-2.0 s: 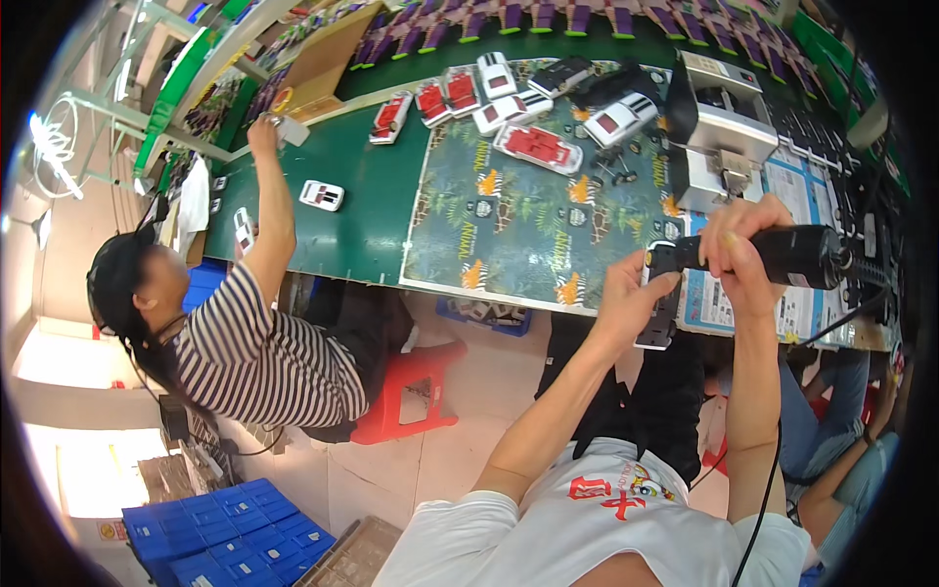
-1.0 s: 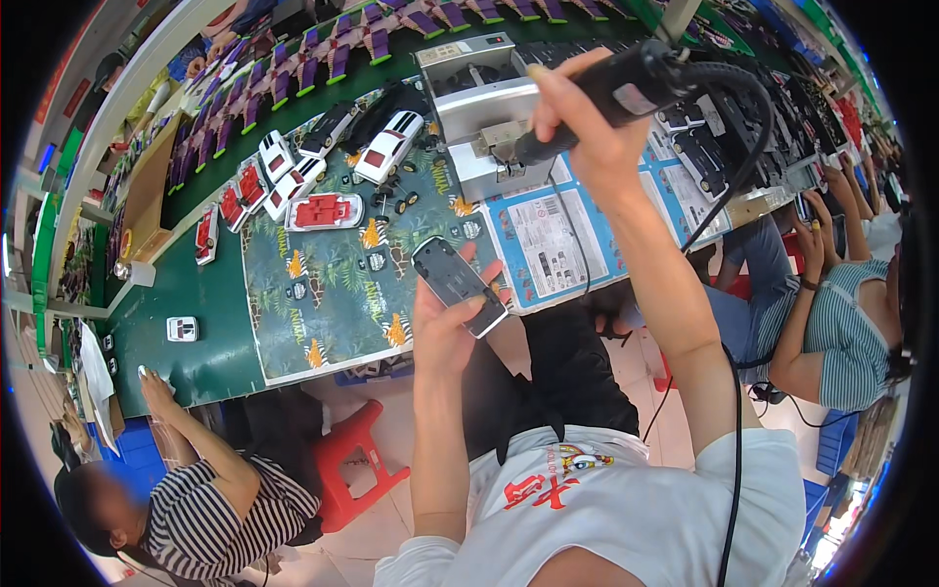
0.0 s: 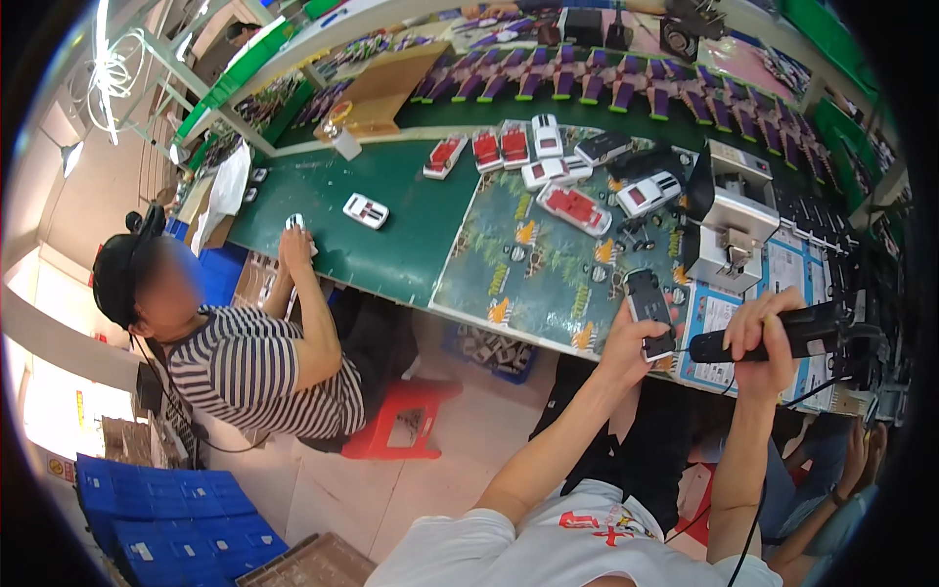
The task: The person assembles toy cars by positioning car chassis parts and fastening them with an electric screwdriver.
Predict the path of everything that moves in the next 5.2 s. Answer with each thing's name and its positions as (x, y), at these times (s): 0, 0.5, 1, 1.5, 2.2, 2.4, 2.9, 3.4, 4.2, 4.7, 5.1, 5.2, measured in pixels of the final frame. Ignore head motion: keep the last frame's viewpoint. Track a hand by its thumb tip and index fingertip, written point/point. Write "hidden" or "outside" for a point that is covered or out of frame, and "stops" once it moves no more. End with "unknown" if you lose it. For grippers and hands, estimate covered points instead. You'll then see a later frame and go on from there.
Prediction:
black electric screwdriver: (775, 336) (781, 346) (784, 345) (788, 362) (767, 353) (753, 344) (739, 346) (793, 334) (777, 316) (784, 311) (779, 318) (773, 320)
white toy car with black chassis: (650, 314) (655, 324) (655, 321) (664, 326) (687, 324) (691, 319) (683, 309) (697, 317) (776, 327) (793, 328) (771, 324) (750, 320)
left hand: (664, 331)/(655, 290) (663, 334)/(659, 296) (663, 332)/(661, 296) (667, 342)/(668, 303) (658, 340)/(656, 298) (656, 337)/(660, 299) (655, 339)/(663, 308) (663, 344)/(669, 306) (675, 331)/(679, 308) (672, 330)/(682, 311) (681, 288)/(701, 317) (688, 321)/(696, 322)
right hand: (770, 318)/(769, 319) (774, 328)/(772, 327) (778, 328)/(776, 328) (784, 350)/(784, 342) (726, 342)/(731, 340) (689, 344)/(703, 336) (681, 359)/(702, 351) (755, 329)/(760, 324) (751, 296)/(762, 292) (751, 292)/(760, 288) (744, 299)/(757, 290) (741, 308)/(750, 296)

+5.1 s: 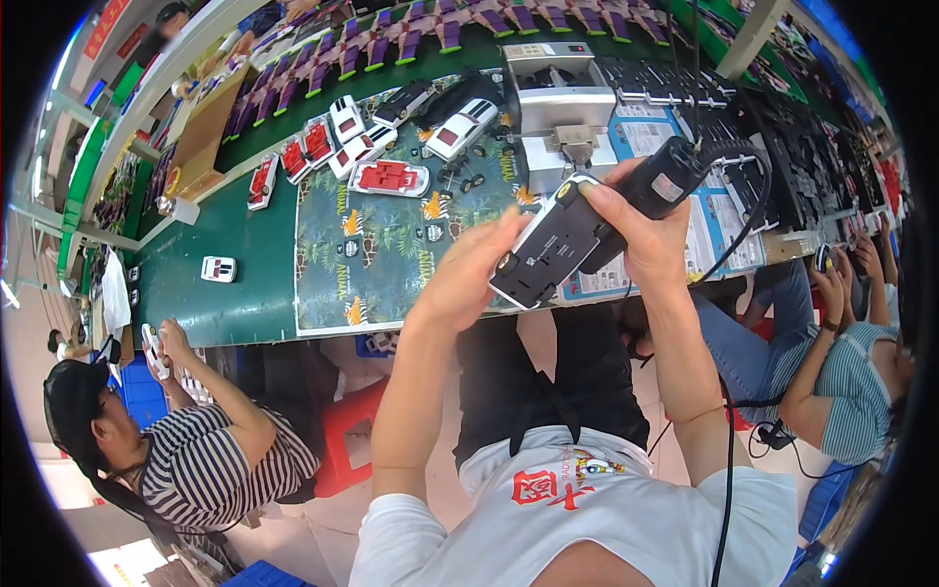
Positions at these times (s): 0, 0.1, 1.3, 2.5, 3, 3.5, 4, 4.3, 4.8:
black electric screwdriver: (646, 198) (639, 203) (727, 270) (830, 239) (627, 97) (648, 157) (614, 206) (609, 201) (649, 197)
white toy car with black chassis: (550, 244) (541, 250) (177, 274) stops
white toy car with black chassis: hidden hidden hidden (637, 230) (524, 277) (528, 274) (529, 279) (531, 279) (513, 277)
left hand: (504, 214)/(552, 232) (526, 247)/(549, 240) (464, 257)/(469, 245) (644, 221)/(633, 194) (518, 245)/(527, 241) (536, 250)/(535, 234) (539, 254)/(538, 238) (542, 254)/(540, 238) (506, 250)/(508, 232)
right hand: (590, 195)/(605, 178) (591, 206)/(600, 187) (702, 295)/(693, 264) (858, 246)/(831, 205) (571, 79)/(587, 93) (597, 130)/(598, 141) (527, 213)/(553, 202) (520, 224)/(545, 205) (609, 180)/(619, 176)

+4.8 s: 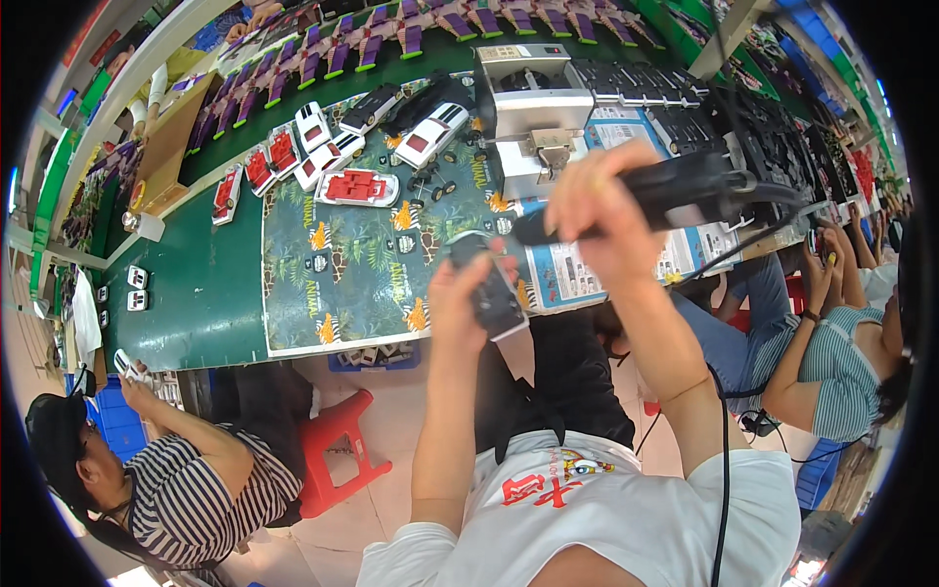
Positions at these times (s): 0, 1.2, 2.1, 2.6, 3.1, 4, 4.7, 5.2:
black electric screwdriver: (638, 201) (596, 235) (569, 257) (675, 227) (686, 228) (764, 289) (783, 315) (717, 204)
white toy car with black chassis: (489, 286) (459, 270) (452, 270) (453, 275) (402, 257) hidden hidden hidden
left hand: (481, 259)/(481, 240) (475, 275)/(449, 235) (441, 251)/(450, 228) (405, 252)/(444, 224) (437, 283)/(406, 219) (642, 258)/(643, 232) (722, 204)/(689, 164) (534, 252)/(536, 247)
right hand: (597, 184)/(606, 180) (532, 238)/(538, 238) (482, 300)/(502, 280) (658, 223)/(648, 210) (701, 202)/(696, 203) (738, 309)/(733, 287) (797, 332)/(785, 300) (764, 175)/(750, 178)

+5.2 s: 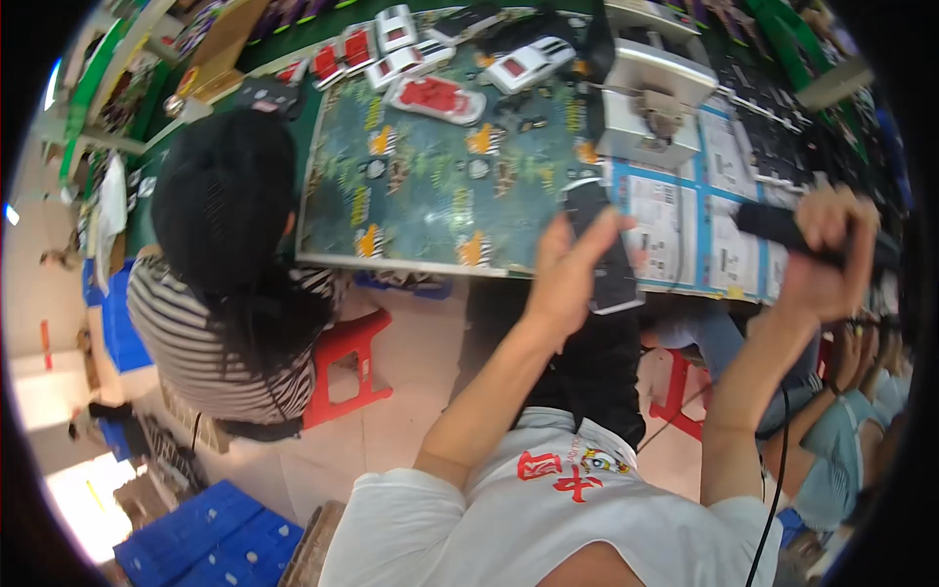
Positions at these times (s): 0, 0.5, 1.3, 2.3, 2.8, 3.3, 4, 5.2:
black electric screwdriver: (807, 235) (756, 108) (714, 169) (707, 189) (747, 96) (755, 222) (705, 246) (683, 242)
white toy car with black chassis: (602, 247) (592, 188) (563, 246) (640, 257) (661, 234) (591, 237) (575, 231) (574, 231)
left hand: (608, 218)/(610, 213) (556, 204)/(561, 205) (571, 215)/(576, 201) (570, 226)/(570, 207) (545, 232)/(527, 166) (538, 229)/(505, 160) (539, 226)/(509, 161) (540, 218)/(537, 182)
right hand: (857, 227)/(844, 223) (716, 57)/(719, 68) (672, 129)/(675, 132) (625, 175)/(644, 170) (700, 52)/(706, 68) (708, 199)/(703, 201) (618, 243)/(637, 228) (589, 243)/(614, 234)

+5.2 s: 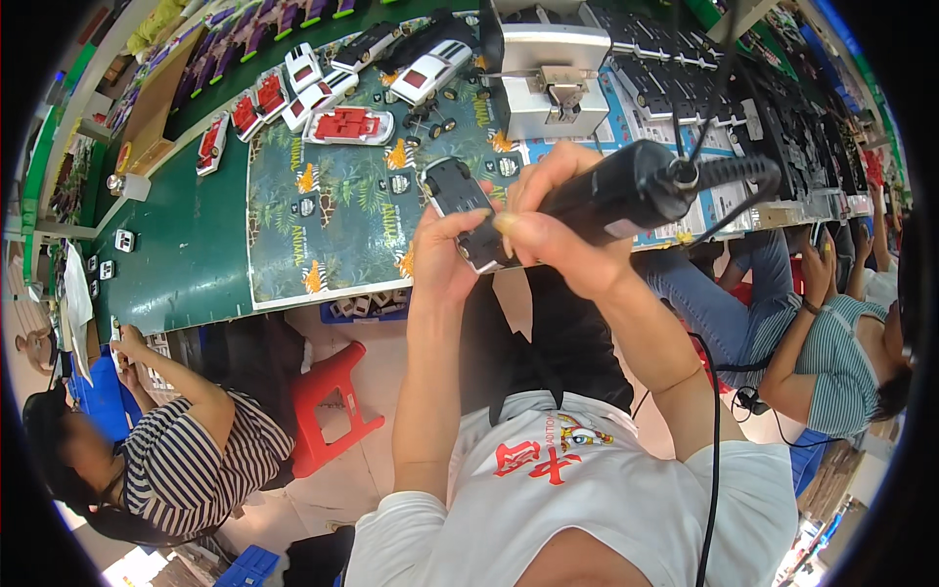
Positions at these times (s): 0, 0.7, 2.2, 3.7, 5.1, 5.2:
black electric screwdriver: (602, 201) (627, 149) (634, 166) (788, 288) (621, 30) (606, 14)
white toy car with black chassis: (467, 214) (528, 193) (409, 203) (170, 284) stops
left hand: (474, 213)/(466, 180) (503, 233)/(485, 194) (418, 226)/(411, 190) (735, 154)/(718, 138) (501, 202)/(503, 194) (503, 201)/(504, 193)
right hand: (507, 224)/(532, 210) (574, 131)/(581, 123) (645, 115)/(629, 101) (755, 311)/(755, 279) (551, 7)/(569, 21) (537, 1)/(557, 19)

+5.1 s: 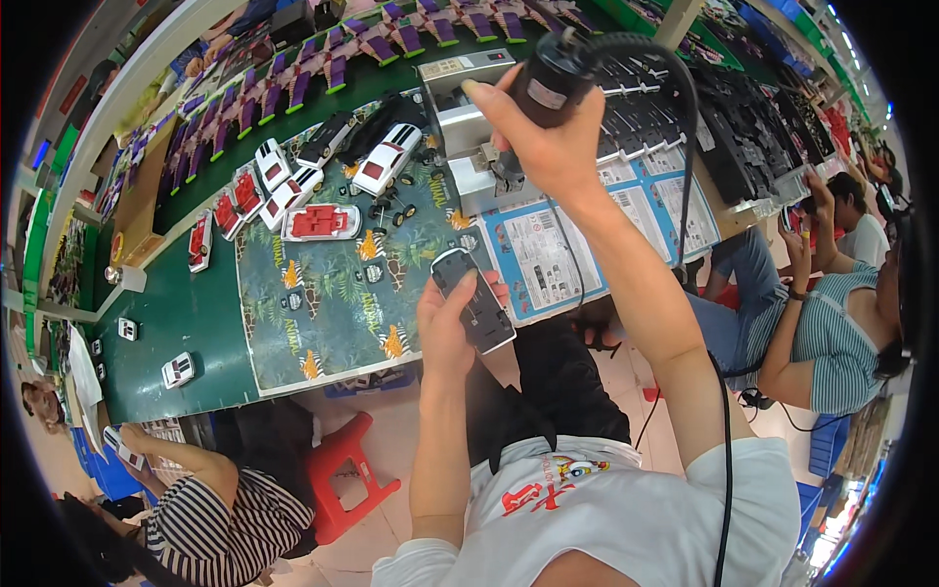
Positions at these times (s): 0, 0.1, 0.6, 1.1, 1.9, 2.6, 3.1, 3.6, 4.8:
black electric screwdriver: (540, 100) (524, 87) (581, 194) (528, 207) (533, 227) (585, 103) (534, 104) (559, 259) (560, 286)
white toy car with black chassis: (472, 299) (473, 300) (479, 301) (481, 305) (491, 295) (446, 294) (442, 293) (440, 292) (449, 286)
left hand: (468, 275)/(470, 266) (469, 274)/(471, 265) (491, 278)/(484, 266) (494, 282)/(485, 266) (502, 270)/(495, 264) (462, 304)/(433, 252) (458, 296)/(423, 253) (458, 290)/(431, 260) (428, 256)/(448, 253)
right hand: (472, 95)/(491, 103) (459, 93)/(482, 103) (523, 176)/(530, 180) (444, 241)/(469, 232) (509, 213)/(529, 211) (522, 87)/(536, 97) (475, 102)/(499, 124) (492, 276)/(508, 272) (498, 333)/(509, 305)

